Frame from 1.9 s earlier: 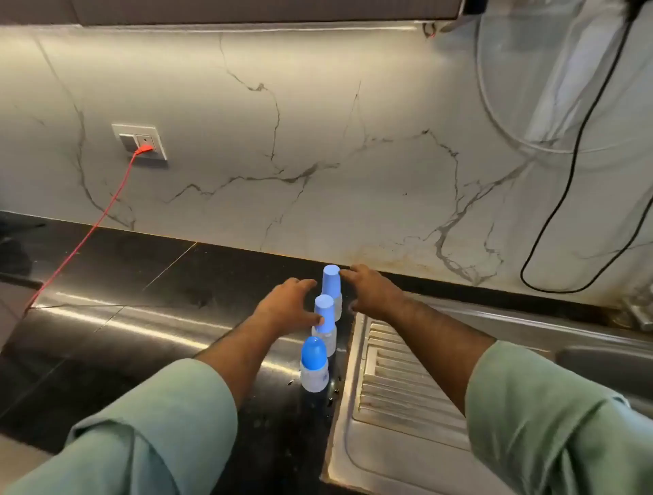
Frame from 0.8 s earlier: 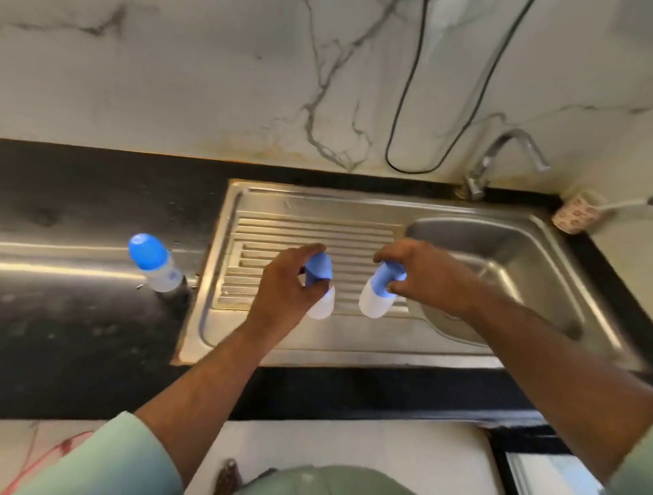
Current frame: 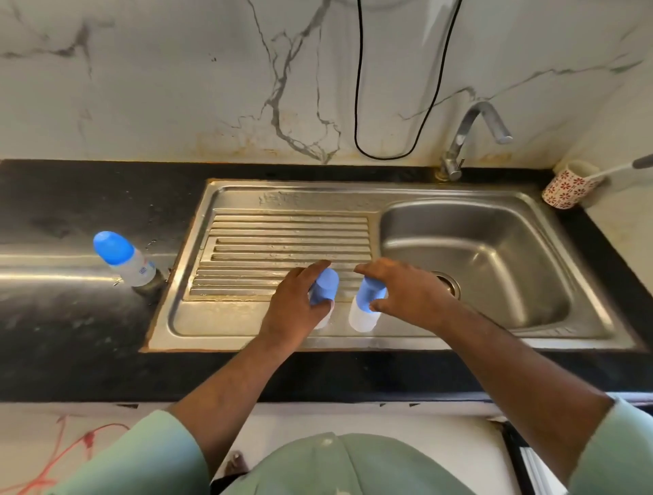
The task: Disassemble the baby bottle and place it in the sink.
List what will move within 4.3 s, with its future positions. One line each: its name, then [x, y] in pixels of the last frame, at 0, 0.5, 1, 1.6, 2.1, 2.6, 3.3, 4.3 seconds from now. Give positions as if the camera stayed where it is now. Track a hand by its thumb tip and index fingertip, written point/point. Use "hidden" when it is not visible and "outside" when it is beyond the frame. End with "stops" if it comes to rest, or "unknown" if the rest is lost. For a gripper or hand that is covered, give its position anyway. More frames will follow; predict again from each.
short clear baby bottle body: [137, 270] [137, 270] [129, 268] [214, 210] [415, 214] [487, 232] [453, 265] [456, 283]
bright blue domed bottle cap: [112, 247] [112, 247] [107, 236] [195, 176] [441, 182] [541, 189] [513, 245] [508, 297]
bright blue screw ring: hidden hidden hidden hidden hidden hidden [469, 246] [477, 266]
clear silicone nipple: hidden hidden hidden hidden hidden hidden [469, 237] [483, 259]
left hand: [332, 301]/[323, 259] [289, 296]/[263, 243] [133, 268]/[100, 243] [232, 209]/[216, 177] [452, 222]/[432, 186] [532, 238]/[510, 203] [491, 261]/[467, 241] [492, 282]/[471, 263]
right hand: [371, 306]/[357, 263] [277, 260]/[263, 209] [101, 258]/[113, 219] [166, 191]/[190, 155] [424, 189]/[435, 166] [517, 202]/[525, 181] [496, 251]/[497, 242] [515, 303]/[499, 286]

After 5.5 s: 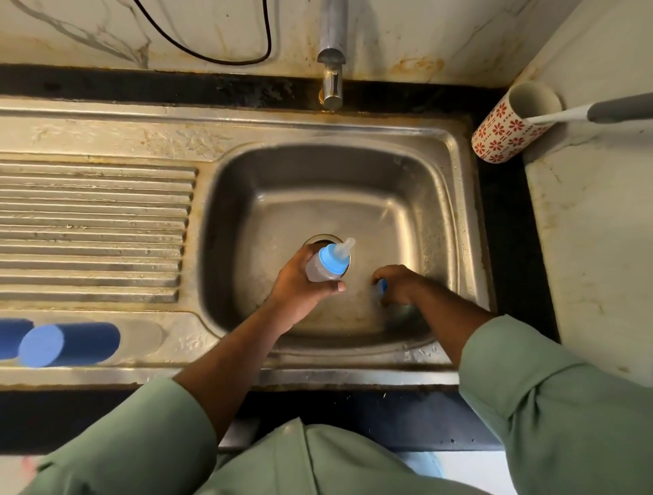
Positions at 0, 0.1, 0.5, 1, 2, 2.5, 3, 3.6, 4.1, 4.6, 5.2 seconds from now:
short clear baby bottle body: [318, 268] [316, 268] [314, 271] [321, 285] [302, 296] [298, 306] [294, 317] stops
bright blue screw ring: [333, 259] [330, 258] [330, 267] [340, 268] [338, 269] [369, 285] [359, 281] [319, 297] [310, 324] [310, 318] [342, 304]
clear silicone nipple: [345, 248] [343, 247] [346, 257] [351, 257] [363, 258] [391, 286] [380, 281] [345, 285] [327, 311] [325, 308] hidden
left hand: [346, 285]/[332, 252] [343, 284]/[328, 250] [336, 293]/[324, 252] [359, 307]/[323, 266] [312, 322]/[319, 273] [287, 307]/[305, 278] [322, 298]/[313, 257] [321, 304]/[332, 276] [303, 301]/[330, 327] [308, 284]/[338, 328] [340, 288]/[347, 297]
right hand: [384, 303]/[375, 281] [381, 307]/[372, 280] [368, 246]/[369, 246] [348, 221]/[355, 259] [334, 293]/[326, 252] [354, 301]/[366, 266] [347, 299]/[356, 256] [337, 298]/[337, 277] [327, 314]/[326, 306] [337, 318]/[317, 306] [340, 320]/[333, 271]

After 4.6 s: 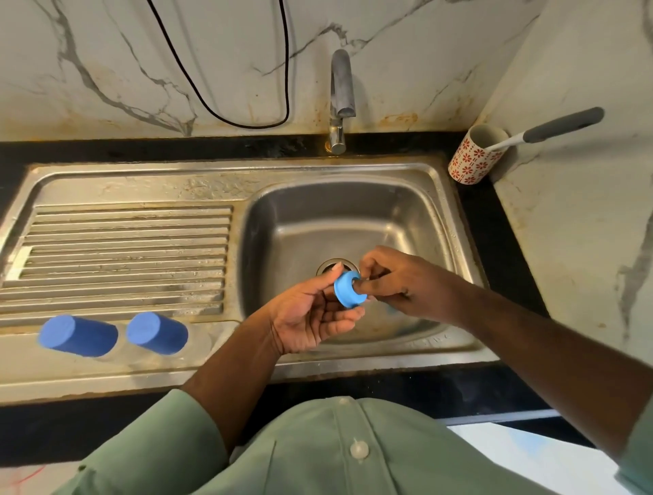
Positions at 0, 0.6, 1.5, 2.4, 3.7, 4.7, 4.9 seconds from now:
bright blue screw ring: [349, 290] [369, 285] [371, 317] [382, 316] stops
clear baby bottle body: [196, 342] [196, 342] [196, 342] [196, 342] [240, 317] [323, 265] [328, 263]
periwinkle flat-topped bottle cap: [154, 333] [154, 333] [154, 333] [154, 333] [235, 300] [383, 252] [385, 251]
periwinkle screw ring: hidden hidden hidden hidden [213, 329] [336, 248] [340, 244]
left hand: [344, 267]/[368, 304] [366, 272]/[370, 286] [349, 313]/[351, 301] [333, 286]/[328, 267] [240, 339]/[230, 300] [344, 261]/[336, 237] [348, 256]/[340, 235]
right hand: [369, 291]/[350, 287] [367, 302]/[359, 261] [381, 314]/[374, 312] [354, 306]/[347, 295] [203, 318]/[216, 293] [392, 256]/[385, 245] [396, 251]/[388, 249]

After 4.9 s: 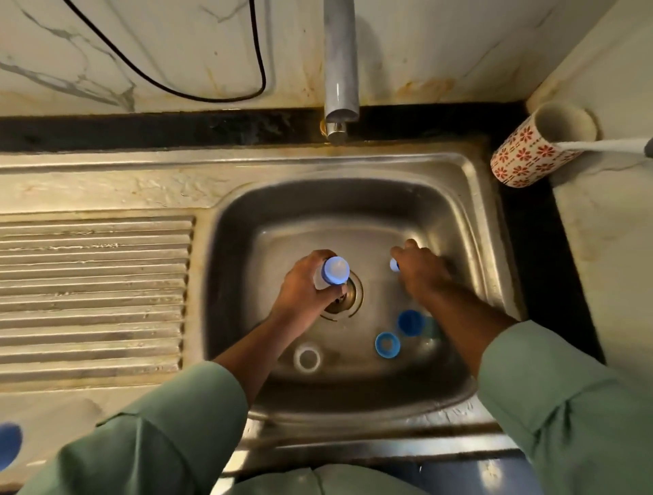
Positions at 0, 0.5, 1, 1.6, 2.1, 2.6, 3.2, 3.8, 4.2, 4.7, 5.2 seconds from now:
clear baby bottle body: [322, 279] [325, 276] [320, 291] [296, 369] [225, 370] [279, 330] [359, 246] [382, 236] stops
periwinkle screw ring: [336, 270] [338, 268] [346, 293] [327, 367] [240, 379] [347, 299] [424, 280] [408, 281] [404, 283] [370, 327] [355, 351]
clear silicone nipple: [338, 266] [344, 257] [375, 298] [327, 345] [216, 455] [381, 330] [445, 294] [426, 288] [424, 294] [391, 342] [368, 368]
left hand: [347, 288]/[336, 257] [350, 284]/[339, 254] [346, 325]/[312, 267] [259, 393]/[364, 400] [106, 401]/[283, 378] [272, 330]/[326, 325] [374, 266]/[365, 235] [387, 245]/[384, 215] [397, 265]/[390, 262] [367, 323]/[377, 313] [358, 335]/[369, 345]
right hand: [409, 267]/[398, 263] [397, 260]/[409, 226] [341, 283]/[343, 252] [281, 324]/[288, 309] [251, 407]/[214, 345] [356, 340]/[317, 285] [405, 297]/[428, 265] [398, 287]/[409, 269] [390, 300]/[404, 263] [385, 336]/[385, 324] [373, 353]/[373, 359]

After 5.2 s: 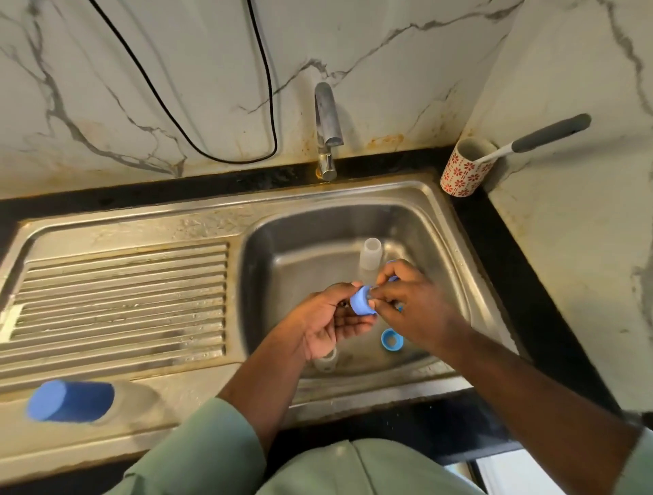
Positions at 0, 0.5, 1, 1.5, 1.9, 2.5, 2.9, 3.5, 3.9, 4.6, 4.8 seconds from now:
periwinkle screw ring: [362, 301] [354, 289] [358, 285] [377, 287] [401, 288] [398, 303] stops
clear silicone nipple: [372, 299] [364, 288] [367, 281] [372, 289] [374, 294] [377, 299] [370, 298] [375, 306] [383, 311] stops
left hand: [362, 286]/[372, 300] [354, 273]/[368, 287] [359, 269]/[372, 285] [372, 270]/[381, 285] [361, 279]/[360, 282] [378, 295]/[374, 288] [371, 302]/[364, 277] [369, 300]/[372, 300] [359, 289]/[364, 285] [246, 344]/[254, 326] [184, 407]/[199, 395]
right hand: [375, 299]/[376, 304] [363, 288]/[362, 278] [367, 282]/[376, 278] [374, 292]/[369, 262] [393, 290]/[411, 290] [393, 294]/[403, 296] [393, 290]/[403, 291] [401, 291]/[409, 294] [398, 286]/[404, 291] [261, 346]/[257, 344] [197, 377]/[194, 356]

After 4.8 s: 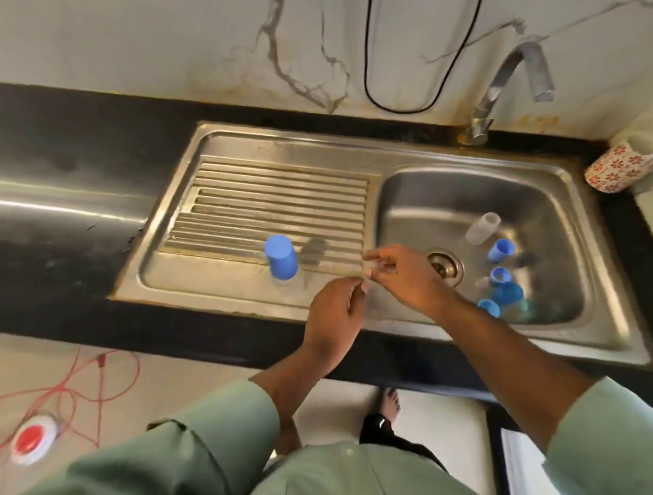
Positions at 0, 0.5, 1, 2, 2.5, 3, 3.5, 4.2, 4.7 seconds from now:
clear baby bottle body: [289, 282] [289, 279] [373, 251] [426, 252] [440, 248] [468, 241] [469, 230] [449, 199] [413, 208]
periwinkle flat-topped bottle cap: [281, 255] [286, 252] [414, 214] [462, 305] [471, 307] stops
periwinkle screw ring with clear nipple: hidden [279, 273] [383, 236] [444, 238] [458, 234] [496, 222] [508, 197] [505, 184] [467, 229]
left hand: [362, 287]/[364, 286] [308, 284]/[286, 246] [398, 264]/[391, 227] [455, 259]/[445, 232] [470, 256]/[458, 225] [509, 238]/[482, 234] [511, 204]/[489, 222] [481, 172]/[465, 223] [418, 219]/[416, 203]
right hand: [365, 271]/[360, 255] [268, 261]/[280, 235] [422, 202]/[414, 202] [467, 305]/[458, 285] [483, 242]/[488, 246] [487, 198]/[522, 222] [517, 196]/[500, 167] [505, 205]/[504, 173] [463, 241]/[465, 219]

